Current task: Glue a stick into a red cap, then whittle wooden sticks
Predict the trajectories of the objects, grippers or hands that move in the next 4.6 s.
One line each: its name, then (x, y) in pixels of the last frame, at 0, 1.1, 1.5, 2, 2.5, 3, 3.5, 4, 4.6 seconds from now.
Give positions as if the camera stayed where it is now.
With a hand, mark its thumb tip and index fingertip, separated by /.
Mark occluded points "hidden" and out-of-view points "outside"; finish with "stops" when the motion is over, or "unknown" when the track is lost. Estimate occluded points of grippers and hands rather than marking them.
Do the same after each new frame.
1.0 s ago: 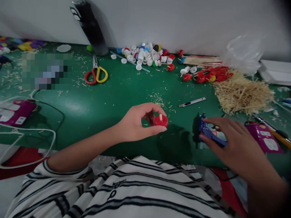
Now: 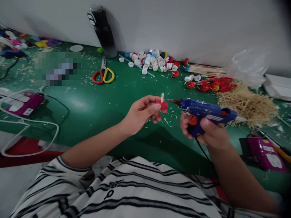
blue hot glue gun: (205, 113) (199, 120) (199, 120) (199, 121) (199, 121) (199, 121) (201, 121) stops
left hand: (164, 104)/(161, 102) (166, 119)/(163, 104) (166, 120)/(163, 105) (165, 120)/(162, 104) (165, 122)/(163, 105) (165, 122)/(164, 105) (163, 118)/(166, 103) (162, 116)/(167, 104) (160, 116)/(165, 103)
right hand: (203, 121)/(187, 122) (193, 127)/(185, 129) (192, 127)/(185, 129) (191, 128)/(186, 130) (191, 129)/(186, 131) (192, 129)/(186, 131) stops

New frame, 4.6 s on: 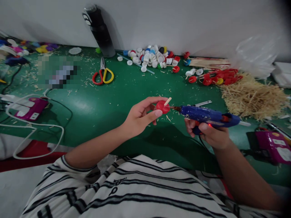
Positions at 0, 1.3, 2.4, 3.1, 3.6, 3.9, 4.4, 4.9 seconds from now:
left hand: (161, 114)/(166, 100) (165, 114)/(170, 101) (163, 116)/(170, 101) (164, 116)/(170, 102) stops
right hand: (197, 124)/(192, 127) (198, 124)/(193, 127) (197, 125)/(192, 127) (198, 126)/(194, 129) (198, 126)/(196, 132) stops

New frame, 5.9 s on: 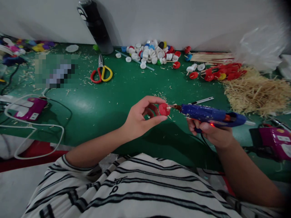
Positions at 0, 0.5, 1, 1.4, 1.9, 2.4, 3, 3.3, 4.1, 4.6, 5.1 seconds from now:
right hand: (198, 125)/(196, 129) (199, 125)/(195, 128) (199, 124)/(195, 128) (201, 124)/(197, 126) (203, 124)/(200, 127) (203, 124)/(199, 128) (201, 129)/(197, 131) (203, 126)/(196, 129) (201, 125)/(192, 124) (201, 127)/(195, 128) (200, 126)/(195, 129)

